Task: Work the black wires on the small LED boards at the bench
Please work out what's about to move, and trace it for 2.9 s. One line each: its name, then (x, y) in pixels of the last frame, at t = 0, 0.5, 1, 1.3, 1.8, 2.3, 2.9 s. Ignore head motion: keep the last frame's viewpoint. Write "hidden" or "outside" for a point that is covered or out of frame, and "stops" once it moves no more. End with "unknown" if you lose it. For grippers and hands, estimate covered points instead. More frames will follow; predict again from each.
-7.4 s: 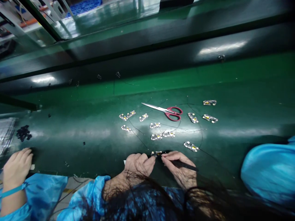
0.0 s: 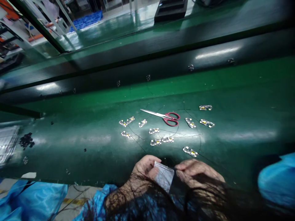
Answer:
small LED board with black wire: (156, 142) (157, 148) (160, 151) stops

